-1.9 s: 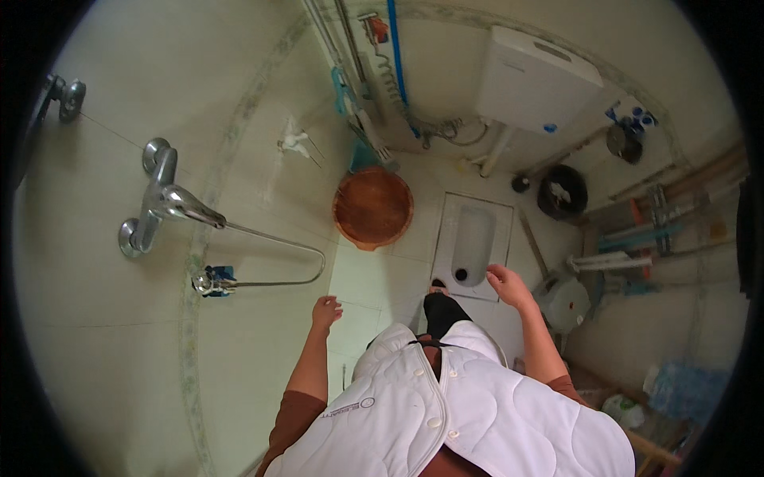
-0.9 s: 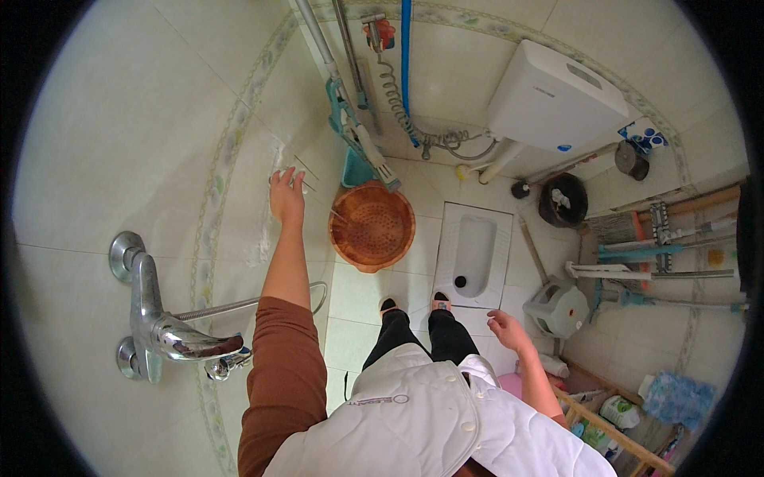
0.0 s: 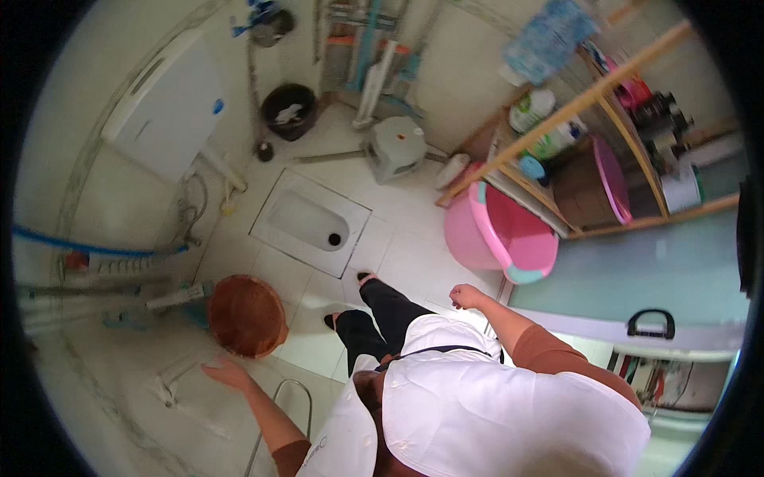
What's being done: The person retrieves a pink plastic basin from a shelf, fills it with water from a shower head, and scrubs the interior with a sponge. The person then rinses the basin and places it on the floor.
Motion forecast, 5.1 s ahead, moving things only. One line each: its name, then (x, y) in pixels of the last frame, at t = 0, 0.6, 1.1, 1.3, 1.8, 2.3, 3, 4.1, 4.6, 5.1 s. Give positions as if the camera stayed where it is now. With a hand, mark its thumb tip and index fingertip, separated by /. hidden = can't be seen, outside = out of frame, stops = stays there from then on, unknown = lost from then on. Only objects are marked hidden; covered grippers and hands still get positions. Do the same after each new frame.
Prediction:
dark blue plastic packet: hidden hidden hidden hidden hidden (504, 167) (498, 167) (484, 168) (499, 130) (522, 108)
left hand: (213, 357)/(198, 366) (357, 328)/(341, 319) (486, 235)/(469, 234) (487, 235)/(475, 237) (484, 241)/(473, 245) (484, 247)/(472, 249) (484, 258)/(471, 261) (480, 168)/(475, 169) (497, 135)/(489, 127) (518, 116)/(512, 109)
right hand: (450, 294)/(449, 298) (509, 278)/(504, 286) (518, 275)/(512, 277) (519, 275)/(513, 276) (519, 280)/(511, 282) (520, 281)/(513, 285) (520, 286)/(513, 291) (520, 210)/(514, 213) (514, 217)/(511, 218) (521, 224)/(516, 222)

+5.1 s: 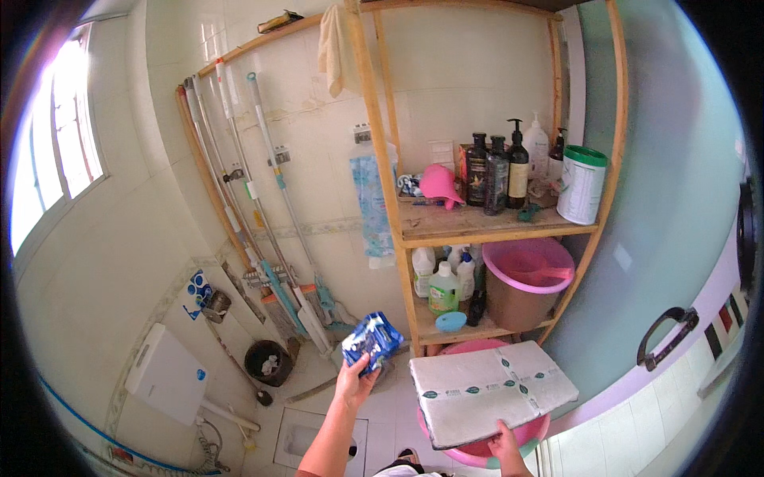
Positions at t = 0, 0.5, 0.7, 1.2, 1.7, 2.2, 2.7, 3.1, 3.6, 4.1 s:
white foam board with printed tape: (489, 390) (494, 383) (490, 378) (504, 370) (509, 337) (502, 341) (497, 319) (491, 306) stops
dark blue plastic packet: (371, 341) (351, 278) (353, 289) (355, 327) (336, 342) (327, 347) (329, 349) (330, 352) (337, 336) (392, 217)
left hand: (365, 355)/(361, 348) (336, 290)/(342, 287) (336, 298)/(344, 295) (341, 332)/(348, 332) (321, 348)/(327, 348) (313, 352)/(320, 352) (316, 354)/(323, 353) (316, 357)/(322, 355) (320, 340)/(325, 339) (370, 215)/(374, 217)
right hand: (500, 423)/(499, 421) (497, 426)/(498, 421) (491, 425)/(497, 420) (481, 437)/(496, 427) (493, 408)/(510, 398) (493, 411)/(506, 400) (525, 372)/(534, 365) (540, 338)/(544, 335) (541, 345)/(547, 342) (541, 348)/(547, 343)

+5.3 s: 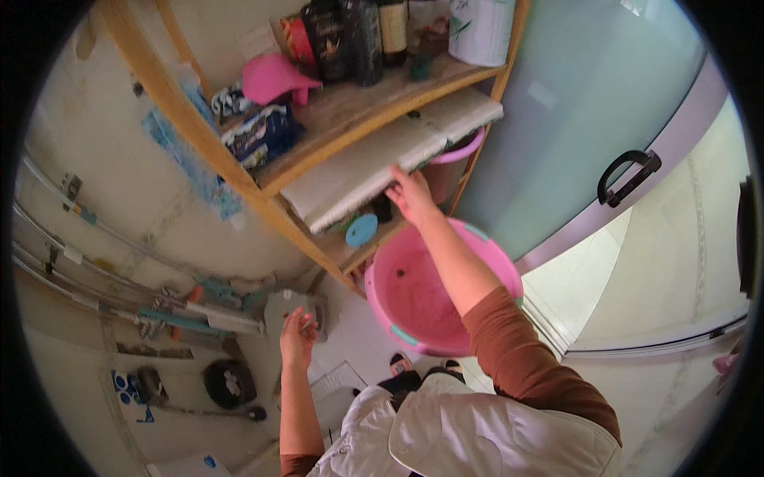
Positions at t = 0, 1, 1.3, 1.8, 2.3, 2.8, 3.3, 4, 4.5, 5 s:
large pink plastic tub with teal handles: (433, 289) (441, 292) (441, 293) (444, 296) (451, 320) (441, 334) (417, 358) (386, 380) (368, 397) (361, 403)
white foam board with printed tape: (388, 155) (369, 125) stops
left hand: (294, 315)/(302, 309) (427, 363)/(415, 365) (460, 350)/(456, 350) (466, 350)/(460, 351) (492, 376)/(490, 379) (468, 400)/(464, 399) (436, 417)/(438, 416) (419, 429)/(421, 422) (399, 435)/(405, 430) (393, 437)/(397, 432)
right hand: (392, 167)/(399, 164) (515, 294)/(529, 288) (509, 283)/(511, 278) (515, 285)/(514, 283) (507, 267)/(504, 278) (502, 286)/(499, 296) (472, 313)/(473, 319) (398, 349)/(402, 351) (361, 371)/(365, 370) (341, 384)/(345, 382)

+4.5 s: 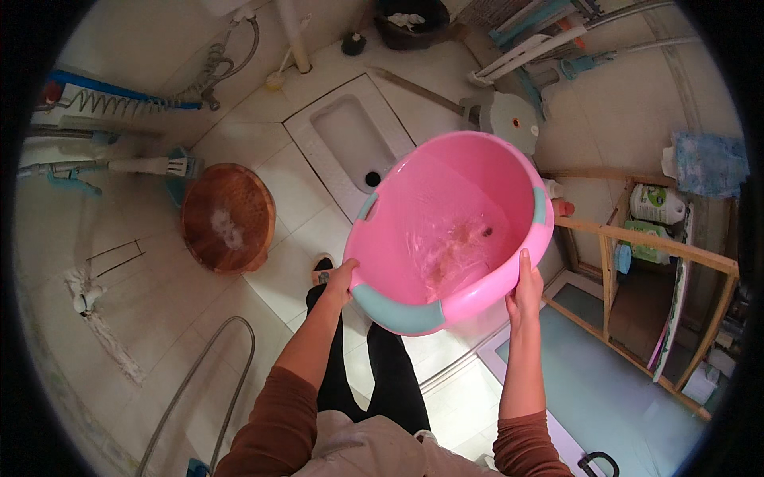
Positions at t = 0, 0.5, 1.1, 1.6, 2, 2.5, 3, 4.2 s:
large pink plastic tub with teal handles: (448, 234) (435, 220) (428, 216) (425, 213) (423, 213) (420, 211) (419, 206) (400, 189)
left hand: (359, 261)/(359, 264) (349, 247)/(353, 250) (345, 239)/(351, 243) (342, 233)/(349, 236) (342, 230)/(349, 234) (340, 229)/(348, 231) (343, 223)/(351, 226) (354, 221)/(362, 222)
right hand: (526, 253)/(515, 251) (510, 220)/(501, 220) (500, 200)/(492, 202) (494, 188)/(489, 191) (492, 178)/(487, 181) (482, 163)/(478, 168) (478, 142)/(475, 151) (444, 153)/(432, 169)

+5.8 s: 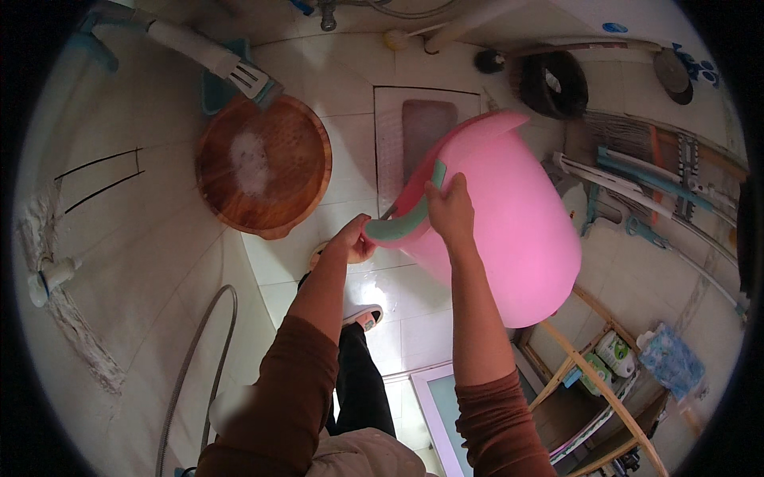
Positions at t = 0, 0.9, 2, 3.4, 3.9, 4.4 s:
large pink plastic tub with teal handles: (483, 218) (486, 217) (485, 315) (479, 344) stops
chrome handheld shower head: hidden hidden hidden (167, 464) (177, 462) outside
left hand: (371, 217)/(373, 226) (367, 216)/(364, 224) (427, 375)/(412, 349) (292, 434)/(277, 419) outside outside
right hand: (428, 184)/(448, 189) (418, 180)/(438, 181) (473, 409)/(476, 403) (428, 384)/(425, 378) (318, 456)/(310, 447) outside

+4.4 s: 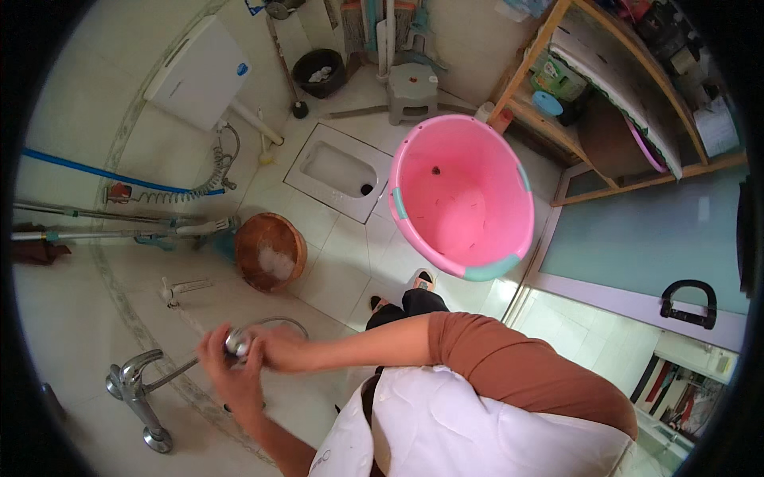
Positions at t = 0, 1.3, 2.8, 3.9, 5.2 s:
chrome handheld shower head: (238, 345) (496, 205) (419, 191) (402, 163) (406, 158)
left hand: (248, 347)/(225, 328) (138, 317)/(135, 311) (432, 197)/(428, 194) (422, 173)/(413, 172) (420, 158)/(413, 166)
right hand: (254, 357)/(246, 346) (480, 214)/(480, 218) (436, 198)/(433, 192) (440, 190)/(438, 180) (522, 117)/(524, 102)

